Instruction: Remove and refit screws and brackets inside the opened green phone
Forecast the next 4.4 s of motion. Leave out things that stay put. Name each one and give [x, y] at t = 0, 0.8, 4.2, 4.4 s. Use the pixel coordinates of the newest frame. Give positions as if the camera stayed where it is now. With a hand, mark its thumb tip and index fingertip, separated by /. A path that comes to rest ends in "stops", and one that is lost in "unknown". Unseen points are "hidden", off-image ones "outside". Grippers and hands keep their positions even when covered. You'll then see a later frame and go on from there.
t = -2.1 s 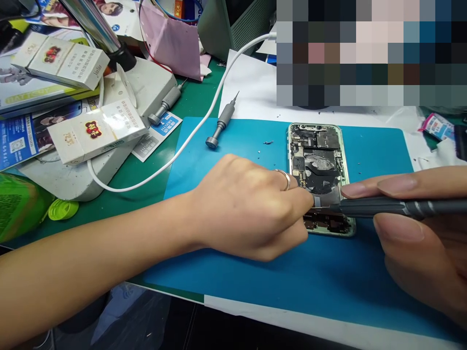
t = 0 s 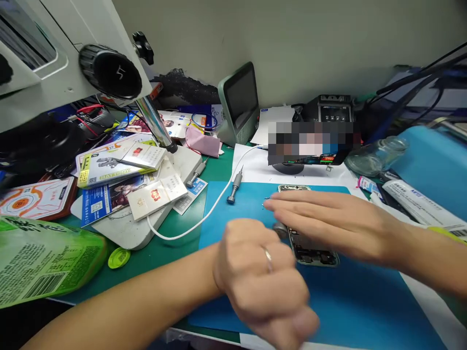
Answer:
gray precision screwdriver: [196, 173] [196, 173] [187, 160] [225, 226]
left hand: [317, 305]/[275, 295] [341, 312]/[277, 300] [207, 165]/[186, 139] unknown
right hand: [311, 230]/[280, 224] [248, 196]/[241, 192] unknown

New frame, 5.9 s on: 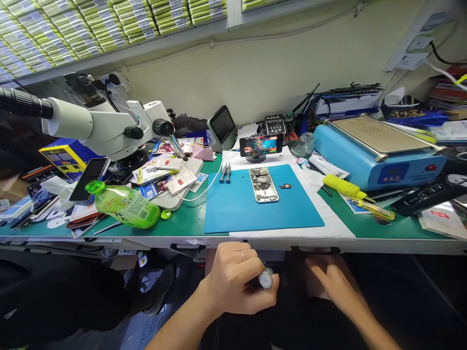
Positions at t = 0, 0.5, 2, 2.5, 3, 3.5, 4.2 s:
gray precision screwdriver: [263, 279] [288, 267] hidden [273, 176] stops
left hand: [266, 269]/[252, 286] [289, 261]/[272, 273] [255, 194]/[258, 192] [255, 193]/[258, 191] [258, 194]/[258, 191] stops
right hand: [308, 256]/[311, 250] [308, 282]/[301, 251] unknown

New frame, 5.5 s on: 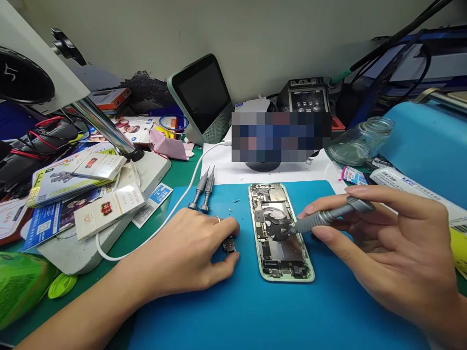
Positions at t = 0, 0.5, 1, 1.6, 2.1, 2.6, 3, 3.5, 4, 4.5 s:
gray precision screwdriver: [326, 217] [328, 213] [329, 211] [330, 207] [335, 207] [339, 202] [350, 198] [337, 223] [334, 242] [345, 223]
left hand: [232, 249]/[227, 243] [221, 250]/[214, 245] [219, 246]/[222, 240] [221, 247]/[226, 240] [222, 249]/[224, 241] [217, 242]/[220, 230] [208, 228]/[213, 225] [240, 260]/[247, 260] [240, 238]/[227, 245] [195, 184]/[190, 194]
right hand: [316, 225]/[341, 193] [315, 220]/[339, 185] [316, 222]/[344, 188] [318, 217]/[346, 179] [316, 215]/[352, 175] [321, 209]/[363, 168] [326, 206]/[375, 167] [321, 232]/[364, 194] [316, 246]/[395, 251] [317, 228]/[384, 200]

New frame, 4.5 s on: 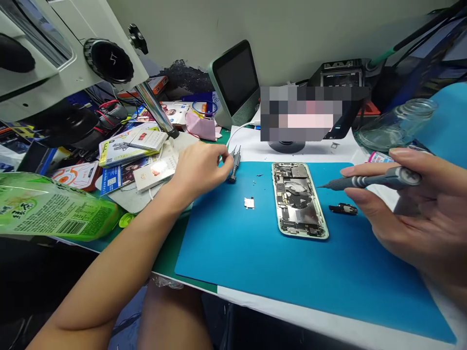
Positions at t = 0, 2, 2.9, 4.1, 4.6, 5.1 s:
black precision screwdriver: [236, 164] [233, 156] [202, 129] [358, 192] [334, 206] hidden
gray precision screwdriver: [365, 182] [348, 194] hidden [214, 167] stops
left hand: [228, 157]/[222, 167] [230, 155]/[227, 160] [205, 124]/[205, 125] [310, 270]/[286, 260] [287, 243]/[293, 223] [286, 246]/[291, 225]
right hand: [338, 195]/[399, 150] [339, 197]/[365, 174] [232, 185]/[222, 172] [338, 209]/[411, 161] [324, 213]/[331, 192] unknown

